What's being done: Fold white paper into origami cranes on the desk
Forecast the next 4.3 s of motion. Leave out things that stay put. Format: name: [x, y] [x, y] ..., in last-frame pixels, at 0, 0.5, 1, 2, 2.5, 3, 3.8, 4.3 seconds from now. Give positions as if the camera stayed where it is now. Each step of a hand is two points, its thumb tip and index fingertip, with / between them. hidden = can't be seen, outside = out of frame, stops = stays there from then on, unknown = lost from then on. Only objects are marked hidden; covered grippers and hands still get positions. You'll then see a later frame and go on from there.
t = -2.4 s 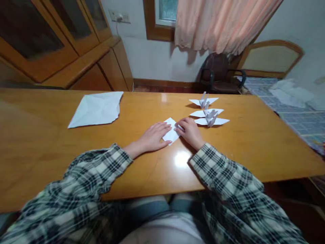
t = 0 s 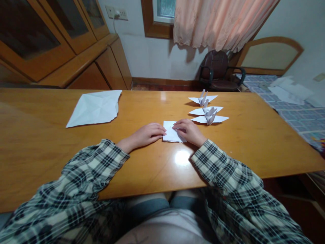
left hand: [162, 136]/[167, 137] [162, 136]/[167, 137] [163, 136]/[167, 136] [163, 128]/[159, 129] [162, 128]/[162, 127] [167, 135]/[165, 132] [169, 141]/[166, 131] [170, 142]/[165, 131]
right hand: [176, 129]/[172, 129] [176, 129]/[172, 129] [176, 130]/[171, 129] [172, 134]/[167, 131] [169, 136]/[166, 129] [171, 134]/[167, 129] [171, 134]/[167, 129] [170, 137]/[166, 129]

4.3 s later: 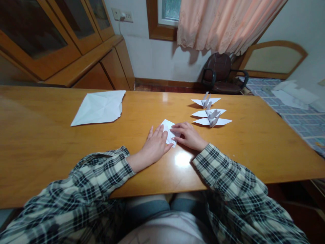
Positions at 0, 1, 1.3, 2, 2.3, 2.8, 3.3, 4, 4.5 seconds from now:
left hand: [172, 143]/[168, 133] [166, 134]/[168, 126] [166, 134]/[169, 123] [166, 134]/[169, 120] [166, 134]/[171, 120] [164, 132]/[168, 122] [163, 130]/[165, 125] [161, 132]/[166, 128] [161, 131]/[163, 129]
right hand: [172, 139]/[169, 130] [175, 133]/[173, 123] [175, 133]/[173, 120] [177, 132]/[173, 119] [177, 130]/[173, 121] [177, 127]/[178, 124] [179, 128]/[178, 124] [182, 130]/[176, 127] [178, 128]/[176, 128]

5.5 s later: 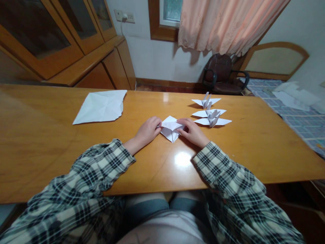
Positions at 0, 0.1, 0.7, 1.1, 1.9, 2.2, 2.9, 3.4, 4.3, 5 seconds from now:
partly folded white paper: [171, 128] [171, 128] [171, 128] [170, 127] [171, 123] [171, 123] [168, 126] [169, 124] [167, 124] [167, 122]
left hand: [160, 127]/[160, 128] [160, 127]/[160, 128] [163, 124]/[162, 125] [163, 122]/[162, 121] [165, 119]/[164, 120] [165, 119]/[165, 120] [163, 118]/[164, 116] [163, 116]/[163, 117] [163, 113]/[164, 112] [159, 118]/[159, 120]
right hand: [177, 129]/[175, 122] [178, 128]/[175, 122] [181, 124]/[176, 123] [181, 122]/[178, 121] [179, 117]/[180, 122] [179, 117]/[180, 123] [175, 119]/[176, 125] stops

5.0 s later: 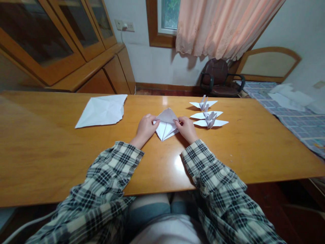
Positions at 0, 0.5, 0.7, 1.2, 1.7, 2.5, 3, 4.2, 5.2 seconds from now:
left hand: [159, 121]/[158, 122] [159, 120]/[158, 123] [159, 120]/[159, 120] [159, 119]/[159, 120] [157, 114]/[161, 121] [163, 119]/[165, 118] [167, 122]/[164, 124] stops

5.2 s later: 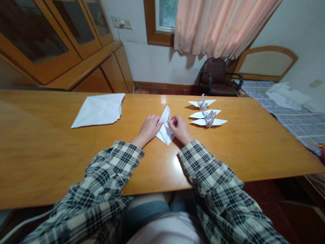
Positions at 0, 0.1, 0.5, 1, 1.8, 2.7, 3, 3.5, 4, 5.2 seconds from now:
left hand: [162, 122]/[160, 125] [162, 122]/[160, 124] [162, 122]/[161, 121] [161, 123]/[161, 114] [164, 124]/[166, 118] unknown
right hand: [169, 122]/[171, 121] [169, 120]/[170, 122] [169, 123]/[169, 124] [168, 124]/[168, 124] [172, 123]/[171, 124] [171, 121]/[173, 124] [171, 121]/[173, 125] [171, 121]/[173, 124] [175, 120]/[173, 124] [170, 121]/[172, 122]

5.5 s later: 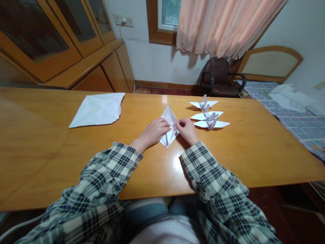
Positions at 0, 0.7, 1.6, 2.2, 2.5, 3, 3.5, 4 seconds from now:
left hand: [168, 131]/[172, 131] [169, 132]/[173, 130] [162, 130]/[167, 128] [170, 131]/[170, 123] [170, 135]/[171, 123] [172, 142]/[171, 123] [168, 127]/[169, 121] [167, 128]/[167, 120]
right hand: [176, 123]/[177, 127] [176, 122]/[176, 128] [175, 123]/[174, 128] [173, 124]/[173, 129] [174, 123]/[173, 126] [174, 124]/[174, 121] [172, 125]/[171, 122] [172, 125]/[171, 123]

